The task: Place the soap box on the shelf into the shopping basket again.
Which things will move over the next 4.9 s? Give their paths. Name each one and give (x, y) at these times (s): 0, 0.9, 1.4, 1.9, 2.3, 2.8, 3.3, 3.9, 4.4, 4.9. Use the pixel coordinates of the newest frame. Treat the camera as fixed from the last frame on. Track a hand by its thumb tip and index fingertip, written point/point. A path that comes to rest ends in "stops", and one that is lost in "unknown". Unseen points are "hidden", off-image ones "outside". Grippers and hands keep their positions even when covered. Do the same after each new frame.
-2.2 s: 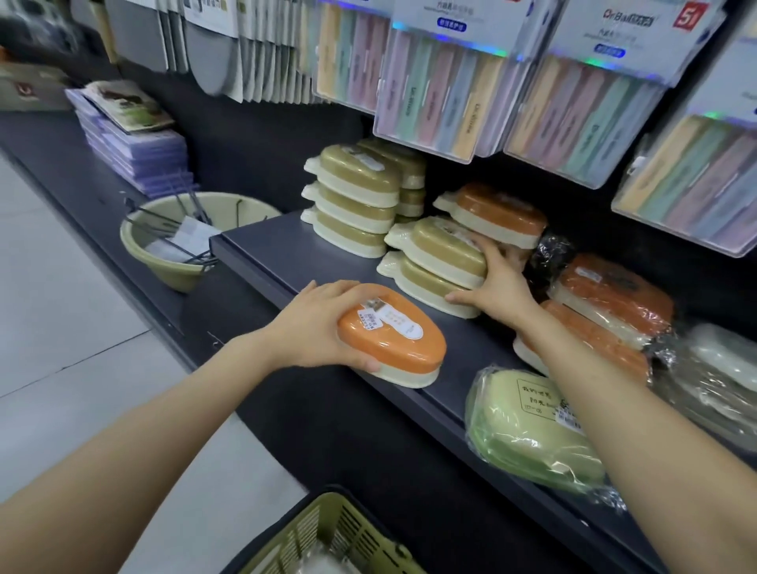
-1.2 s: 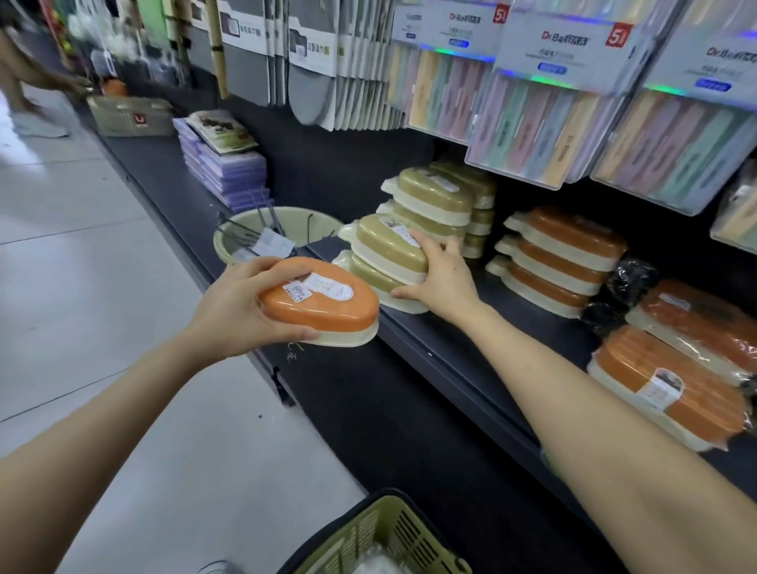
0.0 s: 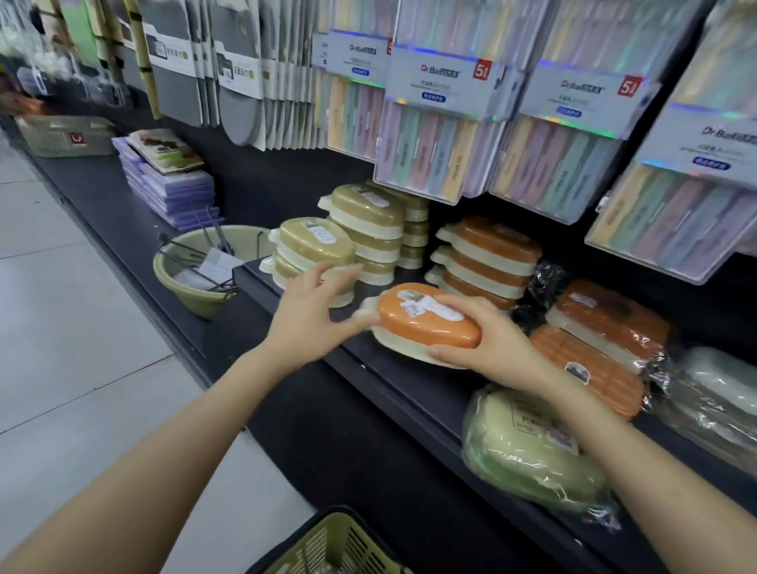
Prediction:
orange oval soap box: (423, 322) (438, 303) stops
left hand: (380, 316)/(359, 264) (337, 276)/(291, 233) (337, 323)/(301, 284) outside outside outside outside outside/(511, 448) outside outside
right hand: (426, 352)/(429, 296) (444, 325)/(454, 283) (480, 358)/(483, 330) outside outside outside outside outside outside outside

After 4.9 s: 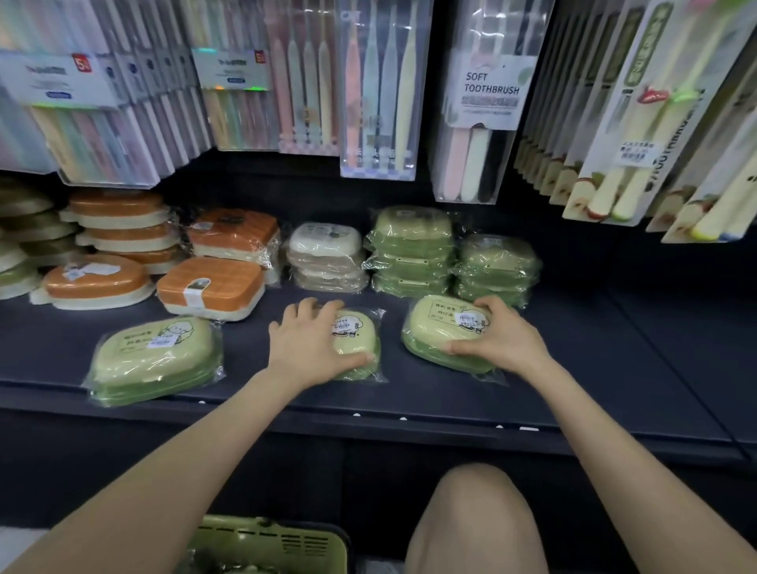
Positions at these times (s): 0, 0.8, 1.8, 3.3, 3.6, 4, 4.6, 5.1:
wrapped green soap box: (156, 359) (156, 359) (156, 359) (156, 359) (170, 363) (374, 304) (403, 284) (403, 284)
wrapped green soap box: (348, 343) (391, 333) (389, 331) (407, 318) stops
wrapped green soap box: (450, 333) (516, 251) (506, 238) (490, 242) stops
left hand: (374, 356)/(341, 299) (413, 340)/(381, 307) (400, 335)/(370, 306) (142, 360)/(117, 340) (145, 363)/(135, 341) (246, 371)/(252, 344) (176, 427)/(178, 407) outside
right hand: (441, 346)/(472, 301) (508, 272)/(557, 239) (512, 253)/(561, 253) (215, 365)/(225, 307) (173, 394)/(173, 327) (372, 335)/(382, 283) (314, 382)/(329, 343) outside/(165, 546)

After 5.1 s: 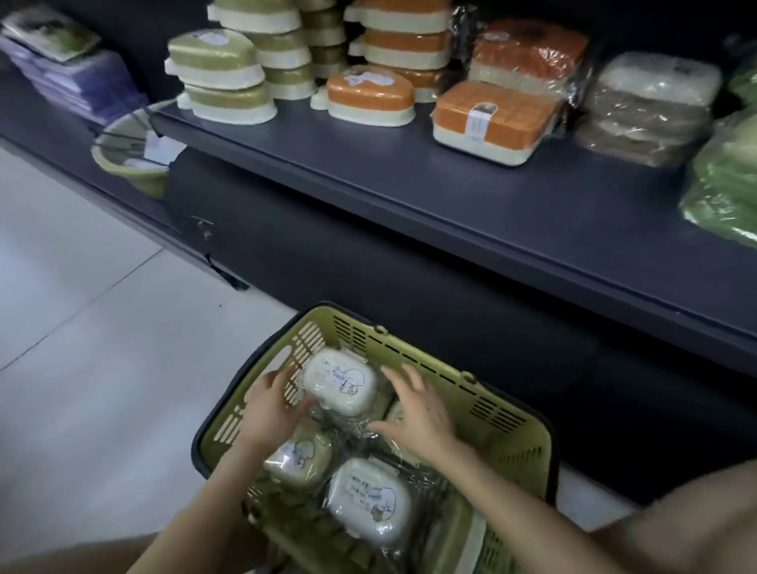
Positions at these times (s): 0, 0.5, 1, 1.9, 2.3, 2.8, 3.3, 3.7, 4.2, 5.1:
wrapped white soap box: (341, 381) (353, 380) (392, 402) (404, 358) (545, 239) (632, 197) (665, 64) (667, 19) (656, 38) (676, 42)
wrapped green soap box: (298, 456) (309, 447) (322, 448) (281, 381) (352, 263) (475, 171) (487, 177) (493, 172) (489, 177) (453, 175)
left hand: (318, 392)/(291, 362) (319, 447)/(292, 400) (334, 446)/(291, 414) (286, 366)/(248, 347) (341, 238)/(292, 216) (468, 142)/(410, 131) (492, 147)/(460, 126) (526, 140)/(500, 127) (526, 141)/(498, 132) (401, 161)/(386, 139)
right hand: (366, 420)/(383, 358) (354, 413)/(371, 348) (388, 437)/(411, 373) (402, 407)/(425, 311) (523, 302)/(579, 186) (602, 245)/(666, 152) (633, 122)/(720, 22) (644, 76)/outside (673, 59)/(687, 10) (453, 202)/(472, 142)

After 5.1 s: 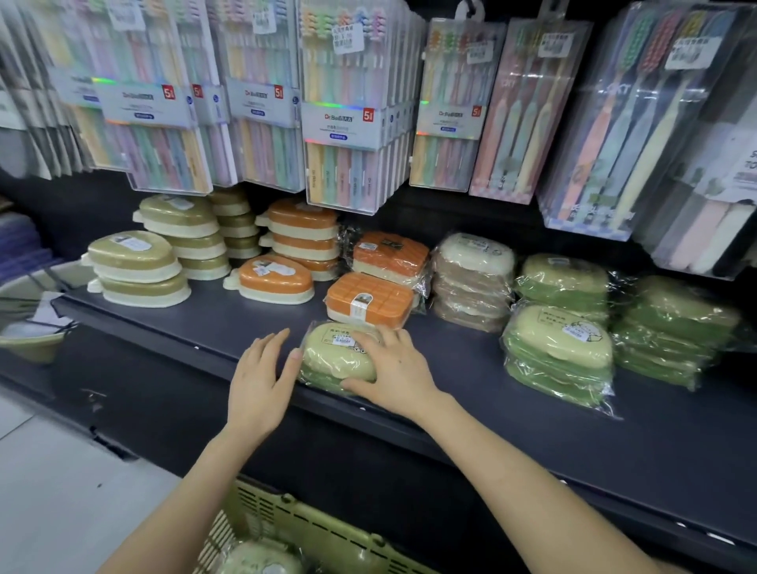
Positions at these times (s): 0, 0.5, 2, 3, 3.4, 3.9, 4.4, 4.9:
wrapped green soap box: (339, 356) (489, 424) (563, 315) stops
wrapped green soap box: (260, 560) (260, 560) (260, 560) (260, 560) outside outside outside (265, 478)
wrapped white soap box: outside outside outside outside outside outside outside (371, 528)
left hand: (296, 350)/(285, 328) (415, 372)/(397, 351) (468, 404)/(451, 369) outside outside/(215, 555) outside/(263, 532) outside/(236, 540) (255, 566)/(232, 445)
right hand: (341, 379)/(353, 327) (497, 456)/(510, 391) (566, 385)/(566, 312) outside outside outside/(340, 557) outside/(333, 531) outside/(386, 437)

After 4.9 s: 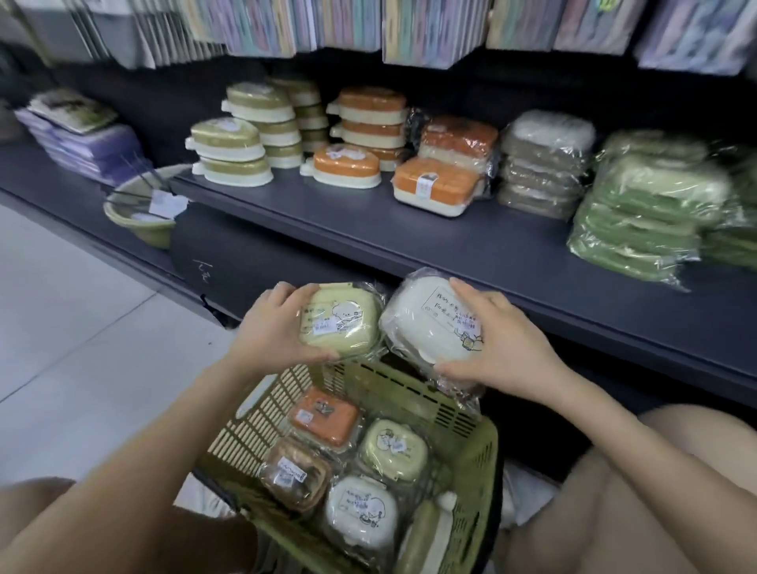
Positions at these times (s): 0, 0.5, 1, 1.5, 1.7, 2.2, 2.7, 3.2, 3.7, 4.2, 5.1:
wrapped green soap box: (341, 321) (403, 237) (412, 235) (418, 234) (434, 243) (756, 304) (743, 280) outside stops
wrapped white soap box: (433, 322) (528, 219) (507, 219) stops
wrapped green soap box: (394, 450) (394, 450) (394, 450) (394, 450) (394, 450) (394, 450) (394, 450) (394, 450) (394, 450) (388, 448) (385, 424)
wrapped brown soap box: (295, 476) (295, 476) (295, 476) (295, 476) (295, 476) (295, 476) (295, 476) (295, 476) (295, 476) (303, 472) (298, 441)
left hand: (339, 356)/(316, 284) (399, 266)/(383, 195) (415, 246)/(402, 205) (428, 242)/(418, 202) (416, 226)/(408, 203) (538, 277)/(523, 267) (542, 291)/(527, 280) (530, 282)/(521, 271) (306, 444)/(288, 417) (312, 473)/(284, 427) (309, 440)/(282, 412)
right hand: (431, 371)/(447, 274) (514, 255)/(557, 188) (511, 229)/(509, 198) (418, 269)/(421, 208) (438, 273)/(443, 215) (754, 347)/outside (756, 312)/outside (713, 290)/(723, 263) (401, 452)/(419, 418) (379, 475)/(406, 424) (378, 454)/(405, 399)

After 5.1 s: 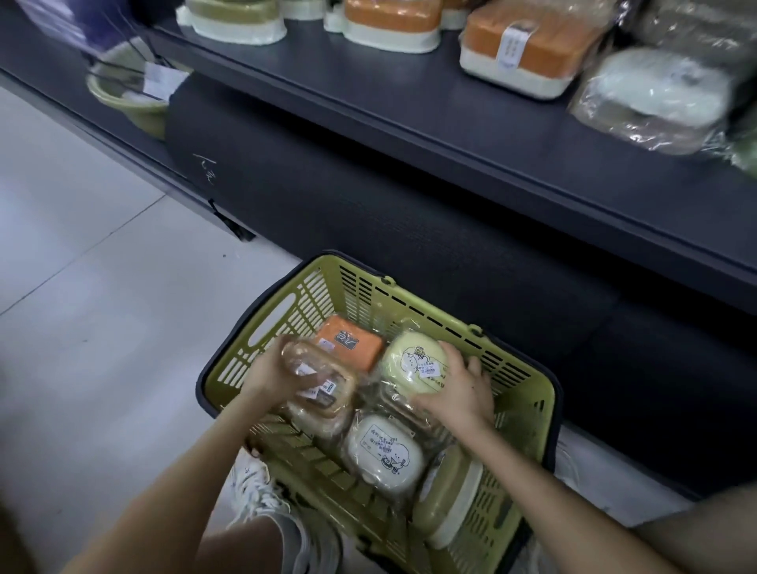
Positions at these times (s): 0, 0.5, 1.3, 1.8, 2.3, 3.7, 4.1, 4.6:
wrapped green soap box: (415, 365) (588, 278) outside outside outside stops
wrapped brown soap box: (317, 376) (395, 287) outside outside outside outside outside outside
left hand: (329, 378)/(299, 343) (398, 273)/(357, 229) outside/(728, 90) outside/(754, 102) outside outside outside outside
right hand: (407, 398)/(442, 341) (576, 348)/(652, 230) outside outside outside outside outside outside

